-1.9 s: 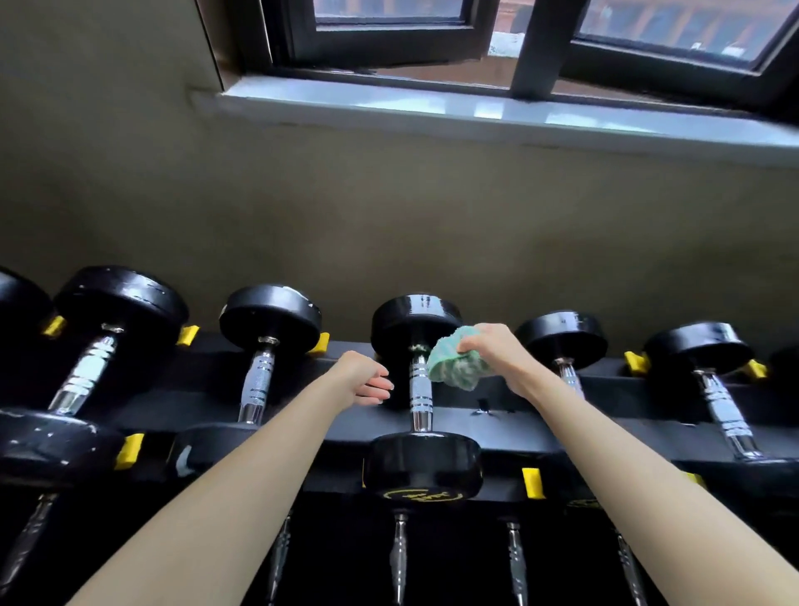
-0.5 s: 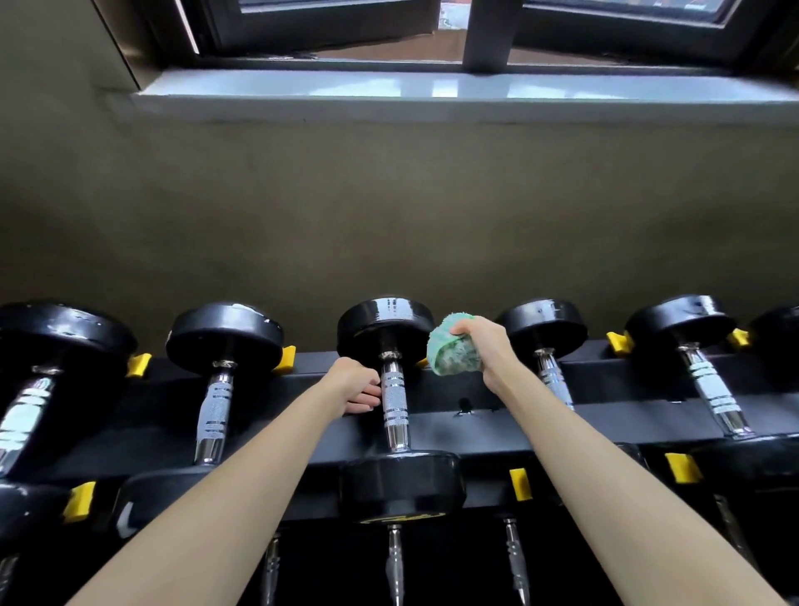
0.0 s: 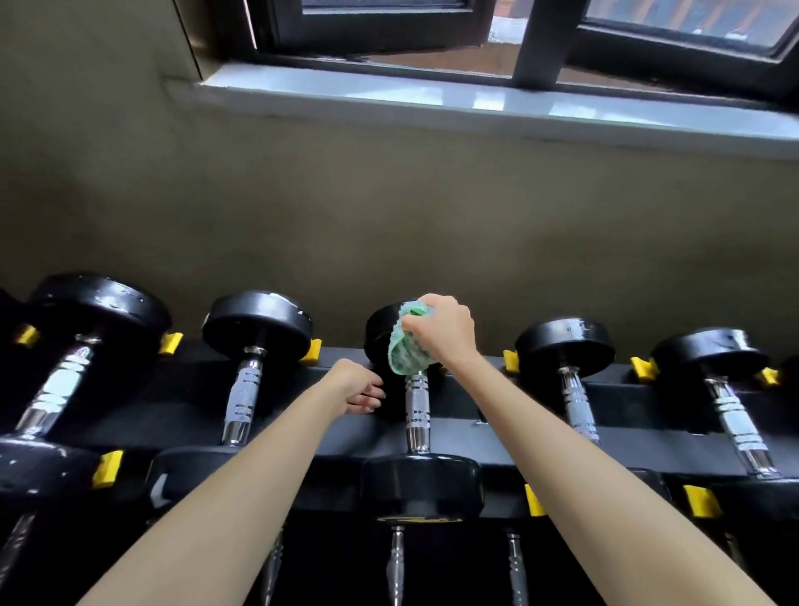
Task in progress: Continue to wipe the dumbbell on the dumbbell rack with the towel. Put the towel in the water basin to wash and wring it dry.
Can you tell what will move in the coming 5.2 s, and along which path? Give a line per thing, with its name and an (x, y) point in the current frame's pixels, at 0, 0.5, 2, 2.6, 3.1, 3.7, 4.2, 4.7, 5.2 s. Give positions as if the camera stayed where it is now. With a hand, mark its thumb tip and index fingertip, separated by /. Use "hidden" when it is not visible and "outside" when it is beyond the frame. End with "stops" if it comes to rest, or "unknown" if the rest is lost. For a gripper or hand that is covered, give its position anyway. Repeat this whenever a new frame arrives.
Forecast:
green striped towel: (408, 340) (384, 370) hidden hidden hidden outside outside outside outside
left hand: (365, 386)/(382, 384) (334, 369)/(351, 371) unknown
right hand: (409, 318)/(410, 318) (384, 345)/(381, 342) unknown

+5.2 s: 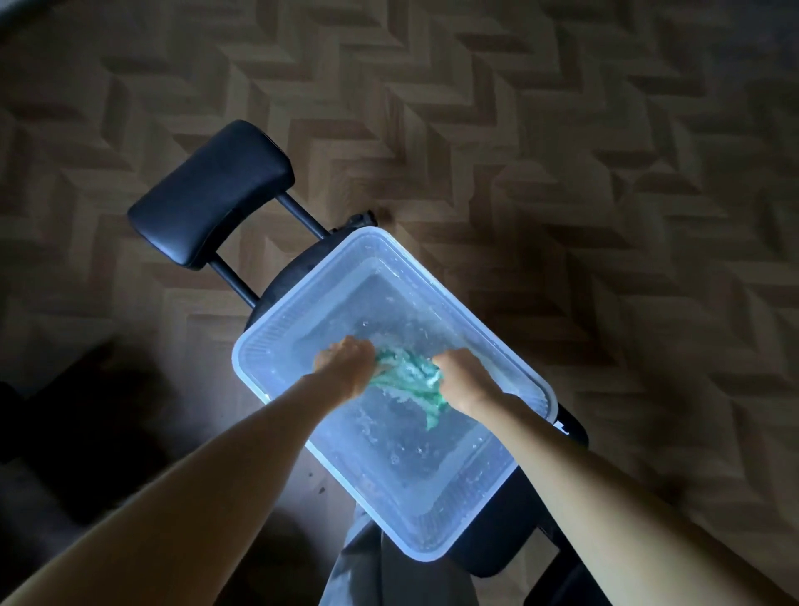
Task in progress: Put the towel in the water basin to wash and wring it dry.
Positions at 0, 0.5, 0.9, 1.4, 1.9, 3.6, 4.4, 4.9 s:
green striped towel: (409, 379) (415, 399) (400, 400) (397, 417) (395, 422) (393, 361) (388, 378) (398, 350)
left hand: (378, 357)/(357, 350) (387, 374)/(393, 361) (357, 369)/(372, 367) (361, 378)/(381, 377) (366, 384)/(367, 374) (356, 334)/(364, 332) unknown
right hand: (452, 372)/(444, 383) (433, 381)/(440, 389) (452, 411)/(417, 375) (407, 416)/(426, 412) (423, 411)/(432, 419) (404, 320)/(396, 330) (389, 328)/(379, 352) (388, 357)/(372, 350)

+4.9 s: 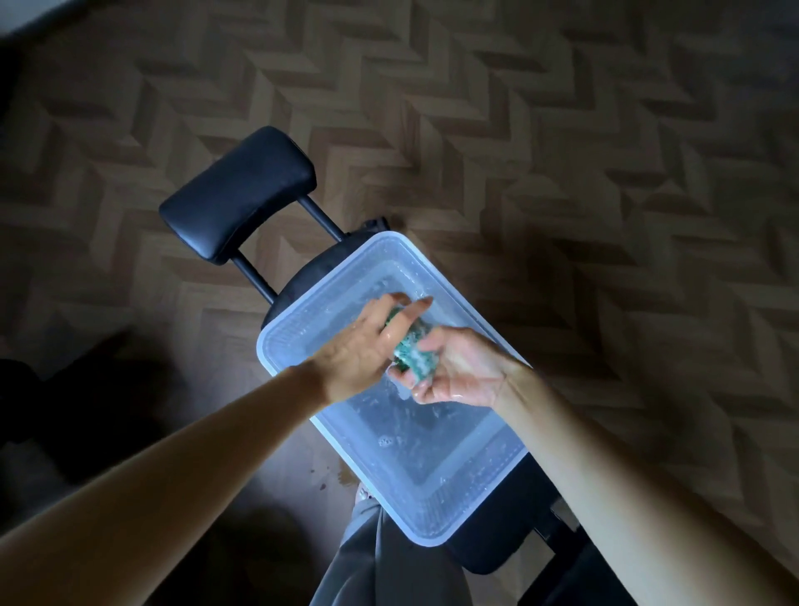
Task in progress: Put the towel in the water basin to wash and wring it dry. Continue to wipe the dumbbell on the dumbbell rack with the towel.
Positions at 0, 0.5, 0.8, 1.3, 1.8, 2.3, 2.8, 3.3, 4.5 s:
green striped towel: (412, 346) (414, 365) (405, 350) (381, 313) hidden hidden hidden hidden hidden
left hand: (377, 355)/(432, 301) (386, 358)/(397, 364) (408, 396)/(409, 375) (368, 321)/(344, 295) unknown
right hand: (404, 351)/(389, 344) (410, 358)/(425, 369) (424, 361)/(426, 354) (363, 358)/(396, 319) unknown

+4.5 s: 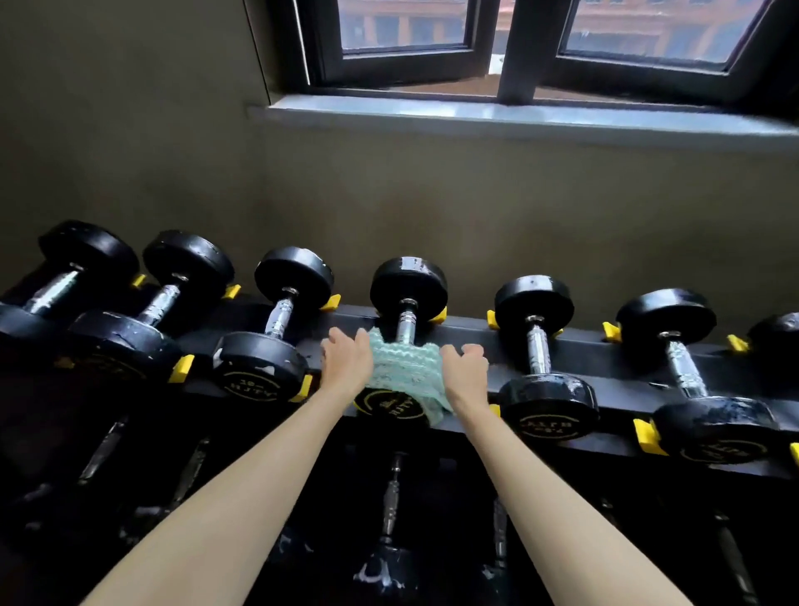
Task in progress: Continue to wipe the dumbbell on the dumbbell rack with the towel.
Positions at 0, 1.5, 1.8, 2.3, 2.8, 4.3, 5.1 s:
green striped towel: (407, 372) (476, 324) (446, 288) (404, 266) (413, 313) (338, 350) hidden
left hand: (367, 335)/(347, 326) (485, 307)/(466, 309) (431, 263)/(425, 242) (385, 262)/(383, 263) (385, 324)/(390, 325) (305, 345)/(300, 341) (219, 371)/(241, 376)
right hand: (444, 350)/(456, 348) (485, 331)/(469, 324) (455, 295)/(446, 297) (415, 256)/(411, 258) (437, 316)/(426, 300) (388, 349)/(380, 321) unknown

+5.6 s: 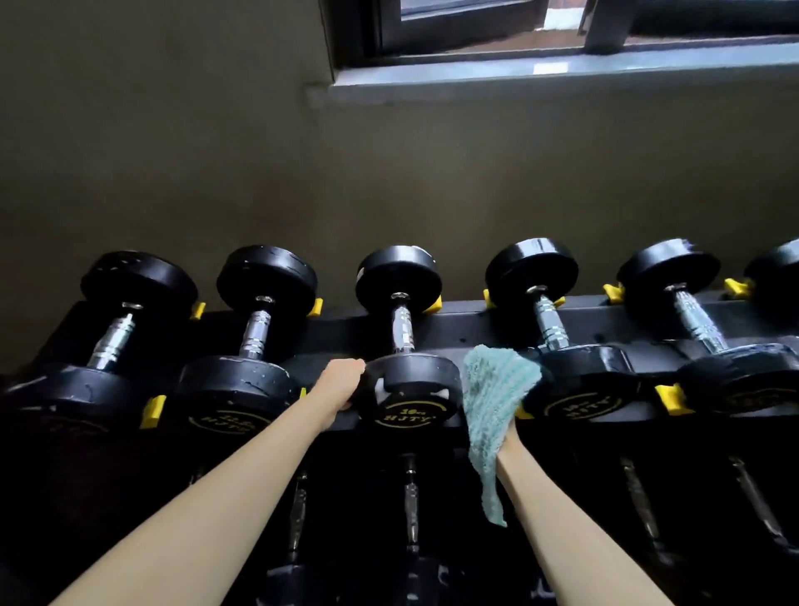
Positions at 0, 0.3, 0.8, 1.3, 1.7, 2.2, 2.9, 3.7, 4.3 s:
green striped towel: hidden hidden (394, 375) (397, 380) (403, 375) (448, 416) (444, 379) (437, 384) (408, 378)
left hand: (362, 367)/(371, 375) (360, 364)/(365, 373) (344, 369)/(366, 374) (334, 361)/(360, 373) (350, 357)/(370, 374) (348, 359)/(364, 377) (349, 358)/(360, 377) (347, 364)/(364, 377) (333, 357)/(359, 373)

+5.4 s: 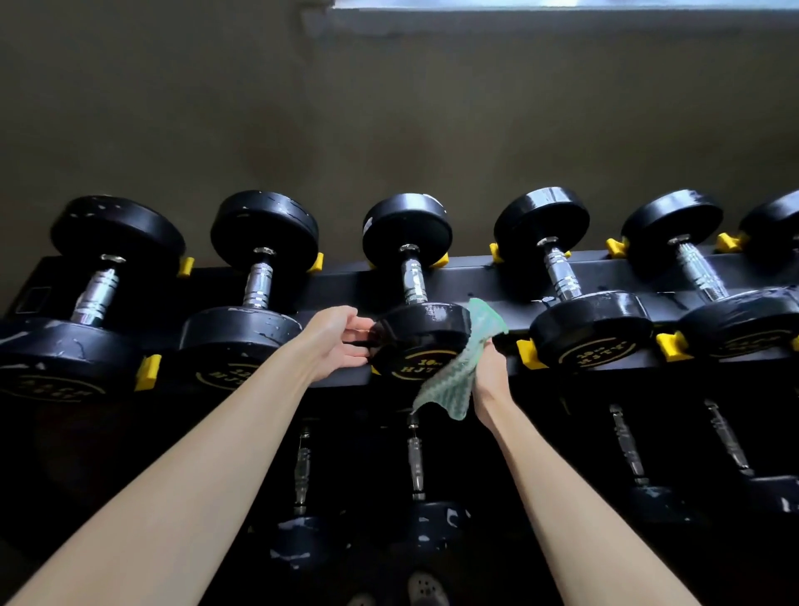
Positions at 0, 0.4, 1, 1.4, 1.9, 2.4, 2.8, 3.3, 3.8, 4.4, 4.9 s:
green striped towel: (463, 359) (464, 332) (467, 265) (410, 240) (412, 274) (417, 299) (413, 295) (413, 277) (413, 225) (502, 209) (487, 244)
left hand: (353, 317)/(374, 330) (359, 319)/(379, 334) (438, 249)/(433, 248) (383, 206)/(383, 207) (415, 249)/(405, 277) (420, 308)/(391, 302) (407, 307)/(395, 296) (417, 245)/(415, 274) (383, 205)/(377, 163) (473, 245)/(483, 227) (419, 257)/(406, 259)
right hand: (482, 336)/(458, 350) (461, 336)/(458, 322) (494, 193)/(464, 190) (449, 216)/(442, 213) (412, 253)/(435, 258) (417, 311)/(449, 299) (437, 298)/(446, 294) (421, 239)/(414, 262) (465, 226)/(458, 204) (526, 195)/(482, 192) (499, 228)/(480, 226)

